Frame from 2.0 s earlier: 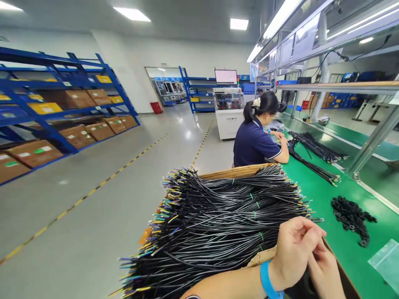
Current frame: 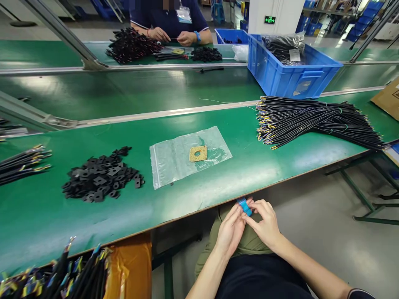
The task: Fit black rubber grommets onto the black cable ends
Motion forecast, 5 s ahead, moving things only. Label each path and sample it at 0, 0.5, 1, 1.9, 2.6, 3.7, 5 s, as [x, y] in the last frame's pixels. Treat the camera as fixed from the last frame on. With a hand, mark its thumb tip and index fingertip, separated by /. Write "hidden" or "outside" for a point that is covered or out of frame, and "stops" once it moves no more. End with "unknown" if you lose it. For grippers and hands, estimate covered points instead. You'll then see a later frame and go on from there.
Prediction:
left hand: [241, 207]/[247, 200] [240, 212]/[241, 207] [244, 215]/[247, 209] [242, 213]/[244, 212] [235, 214]/[235, 220] [233, 221]/[237, 217] [233, 215]/[236, 212]
right hand: [246, 214]/[248, 208] [249, 210]/[249, 207] [247, 214]/[247, 200] [247, 216]/[246, 202] [244, 215]/[246, 201] [240, 219]/[238, 207] [239, 216]/[243, 201]

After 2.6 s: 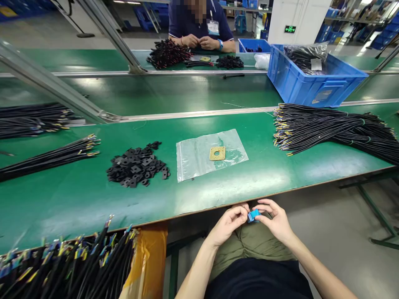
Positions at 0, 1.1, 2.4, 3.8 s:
left hand: [247, 215]/[246, 221] [244, 222]/[248, 219] [245, 215]/[248, 213] [240, 221]/[245, 210]
right hand: [255, 217]/[257, 203] [251, 221]/[249, 208] [250, 217]/[254, 203] [252, 221]/[252, 205]

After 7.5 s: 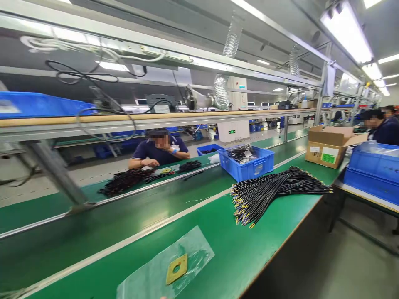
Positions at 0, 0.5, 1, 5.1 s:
black cable bundle with green tie: [274, 186] [274, 186] [274, 186] [280, 250]

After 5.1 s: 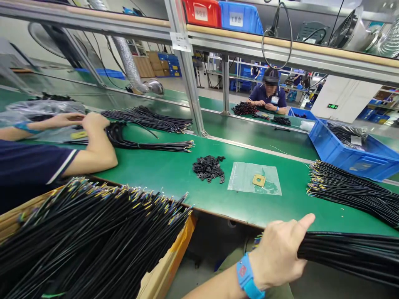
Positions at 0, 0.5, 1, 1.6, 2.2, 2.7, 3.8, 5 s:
black cable bundle with green tie: [349, 251] [337, 210] [328, 209] stops
single black cable: hidden hidden hidden [301, 194] [309, 194] [309, 193] [314, 191] [315, 192]
black rubber grommet: hidden hidden hidden [222, 177] [260, 157] [265, 162] [274, 171] [272, 173]
left hand: [305, 252]/[313, 214] [271, 217]/[273, 199] [224, 183]/[224, 181] [222, 180]/[222, 176] [261, 156]/[261, 156] [267, 161]/[267, 161] [273, 173]/[276, 171] [269, 175]/[274, 161]

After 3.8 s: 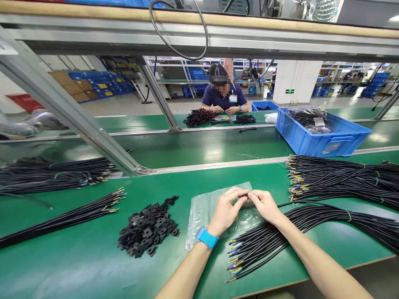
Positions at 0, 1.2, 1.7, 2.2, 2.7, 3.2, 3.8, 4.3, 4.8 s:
black rubber grommet: [247, 195] [244, 200] [236, 191] stops
black rubber grommet: hidden hidden hidden hidden [181, 225] [184, 213] [231, 190] [233, 195] [239, 198]
left hand: [246, 197]/[250, 193] [243, 202]/[244, 181] [200, 196]/[203, 191] [166, 254]/[171, 246] [177, 236]/[184, 226] [185, 215]/[181, 213] [232, 192]/[234, 186] [234, 197]/[238, 190] [239, 201]/[239, 188]
right hand: [249, 194]/[247, 204] [246, 200]/[246, 209] [257, 223]/[258, 226] [257, 227]/[263, 231] [247, 204]/[246, 208] [247, 208]/[246, 214] [247, 196]/[246, 201] [247, 196]/[247, 201] [246, 199]/[244, 202]

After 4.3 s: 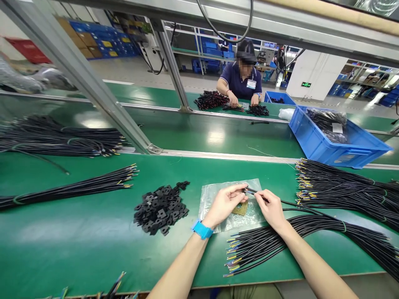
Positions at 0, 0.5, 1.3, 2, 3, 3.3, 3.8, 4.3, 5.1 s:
black rubber grommet: [244, 191] [249, 195] [252, 197] [256, 187] stops
black rubber grommet: hidden hidden hidden hidden [190, 216] [189, 212] [238, 188] [222, 184] [240, 193]
yellow square sponge with hole: [240, 208] [240, 208] [240, 208] [240, 208] [240, 208] [240, 208] [243, 198] [238, 206] [238, 206]
left hand: [245, 194]/[248, 186] [249, 198]/[249, 184] [249, 198]/[252, 196] [240, 187]/[241, 177] [191, 218]/[191, 214] [190, 215]/[192, 206] [239, 188]/[243, 186] [221, 187]/[225, 184] [239, 194]/[244, 191]
right hand: [257, 195]/[254, 198] [256, 197]/[252, 199] [255, 198]/[252, 200] [258, 189]/[256, 190] [251, 205]/[249, 206] [251, 208]/[250, 214] [258, 199]/[253, 200] [254, 201]/[250, 203] [254, 202]/[249, 207]

